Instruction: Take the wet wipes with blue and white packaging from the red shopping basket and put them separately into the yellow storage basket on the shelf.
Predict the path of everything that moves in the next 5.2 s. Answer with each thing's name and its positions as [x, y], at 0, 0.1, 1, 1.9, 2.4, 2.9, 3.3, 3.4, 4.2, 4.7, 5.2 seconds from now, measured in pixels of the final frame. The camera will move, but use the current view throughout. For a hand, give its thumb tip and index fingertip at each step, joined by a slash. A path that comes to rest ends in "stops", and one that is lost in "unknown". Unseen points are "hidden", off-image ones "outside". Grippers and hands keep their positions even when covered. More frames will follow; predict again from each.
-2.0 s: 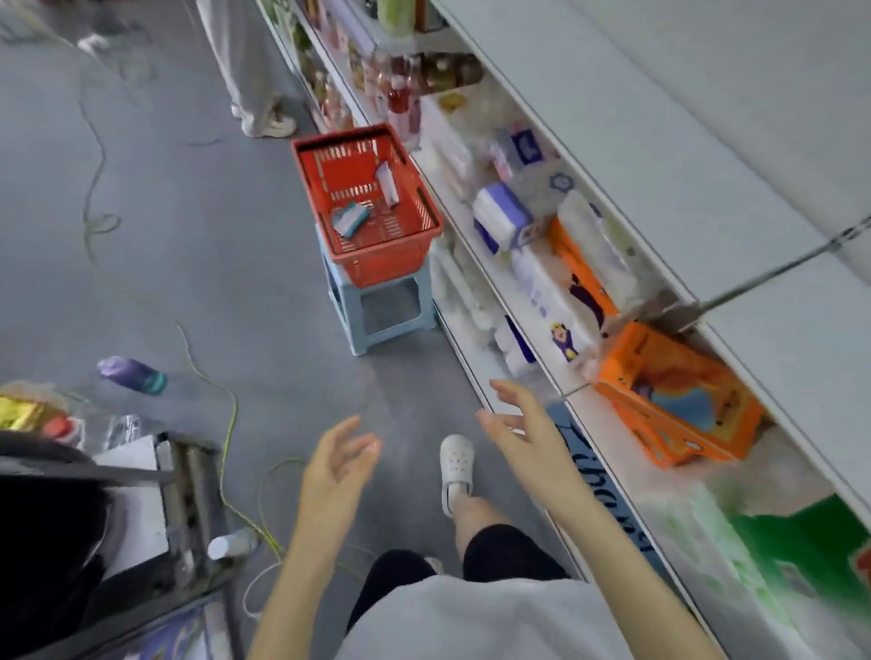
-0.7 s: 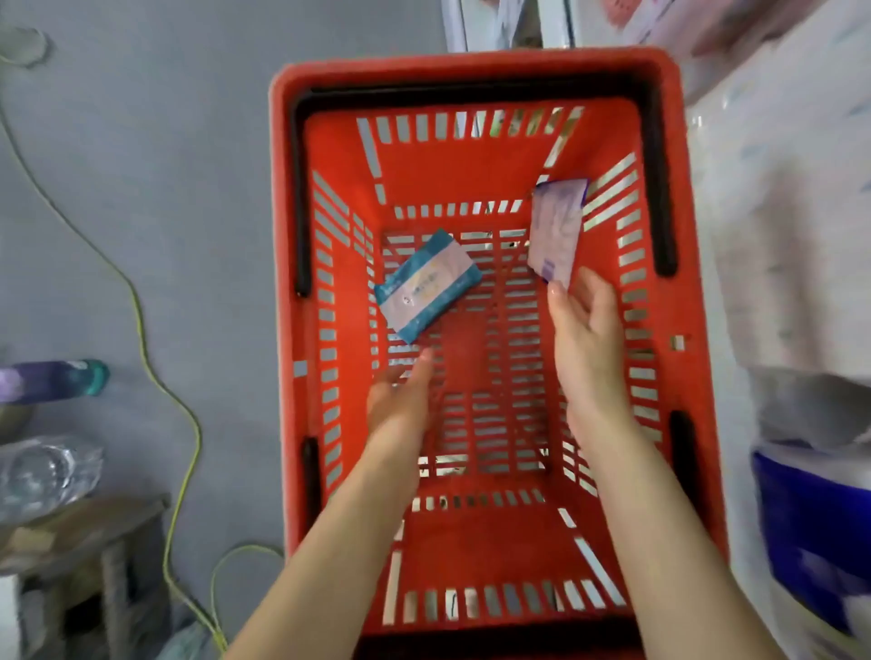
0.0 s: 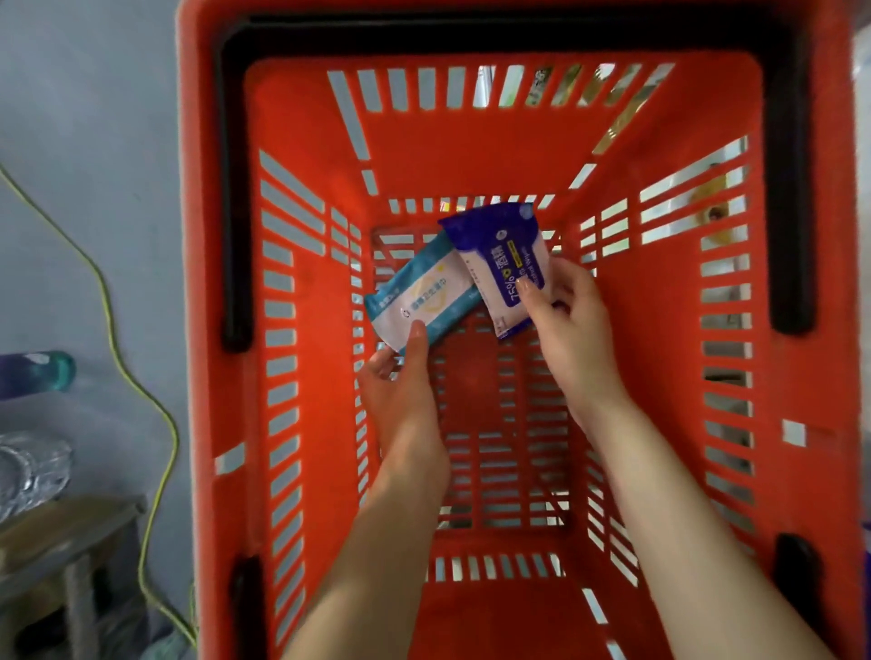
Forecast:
dark blue and white alcohol wipes pack: [501, 265] [501, 265] [654, 460] hidden hidden hidden hidden hidden hidden hidden hidden
teal and white wet wipes pack: [426, 295] [429, 297] [515, 390] hidden hidden hidden hidden hidden hidden hidden hidden
left hand: [419, 317]/[404, 340] [427, 316]/[403, 339] [381, 393]/[469, 338] unknown
right hand: [520, 276]/[537, 250] [506, 278]/[535, 244] [708, 526]/[676, 415] unknown

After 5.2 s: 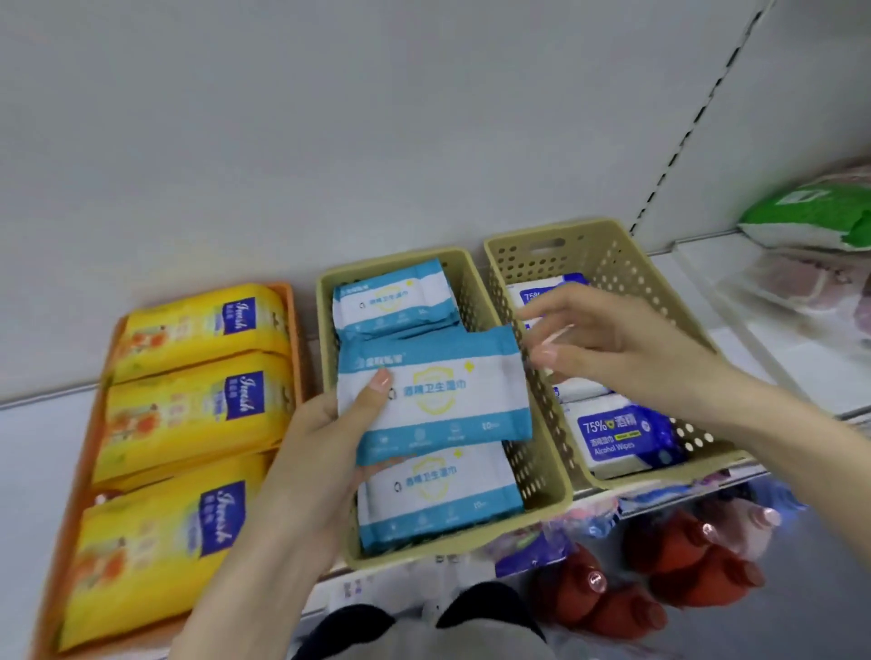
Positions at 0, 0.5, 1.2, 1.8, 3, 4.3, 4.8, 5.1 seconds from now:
teal and white wet wipes pack: [434, 392] [443, 480] [435, 480] stops
left hand: [392, 373]/[414, 376] [337, 442]/[349, 418] [344, 511]/[368, 445] [91, 542]/[113, 418] [91, 373]/[166, 319] [394, 310]/[414, 299] [396, 304]/[418, 299] [470, 303]/[460, 266]
right hand: [537, 357]/[513, 328] [468, 459]/[467, 432] [459, 463]/[445, 407] [103, 493]/[191, 377] [73, 497]/[122, 404] [372, 440]/[371, 360] [372, 437]/[376, 352] [580, 323]/[578, 273]

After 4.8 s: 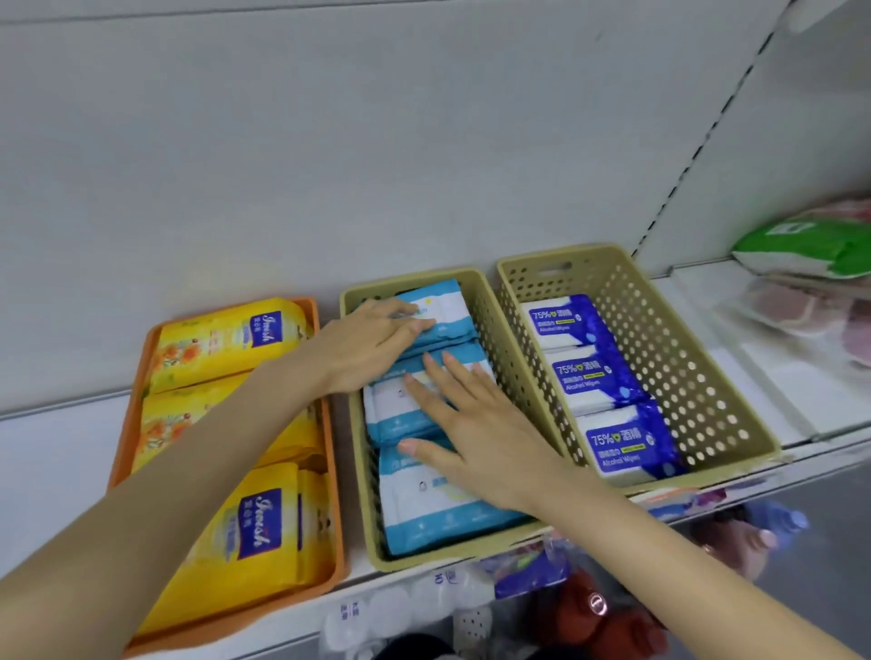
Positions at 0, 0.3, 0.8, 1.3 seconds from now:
left hand: [423, 318]/[440, 315] [498, 318]/[482, 285] [500, 360]/[458, 313] [495, 365]/[455, 325]
right hand: [403, 442]/[403, 363] [595, 340]/[591, 294] [547, 357]/[542, 316] [545, 358]/[540, 320]

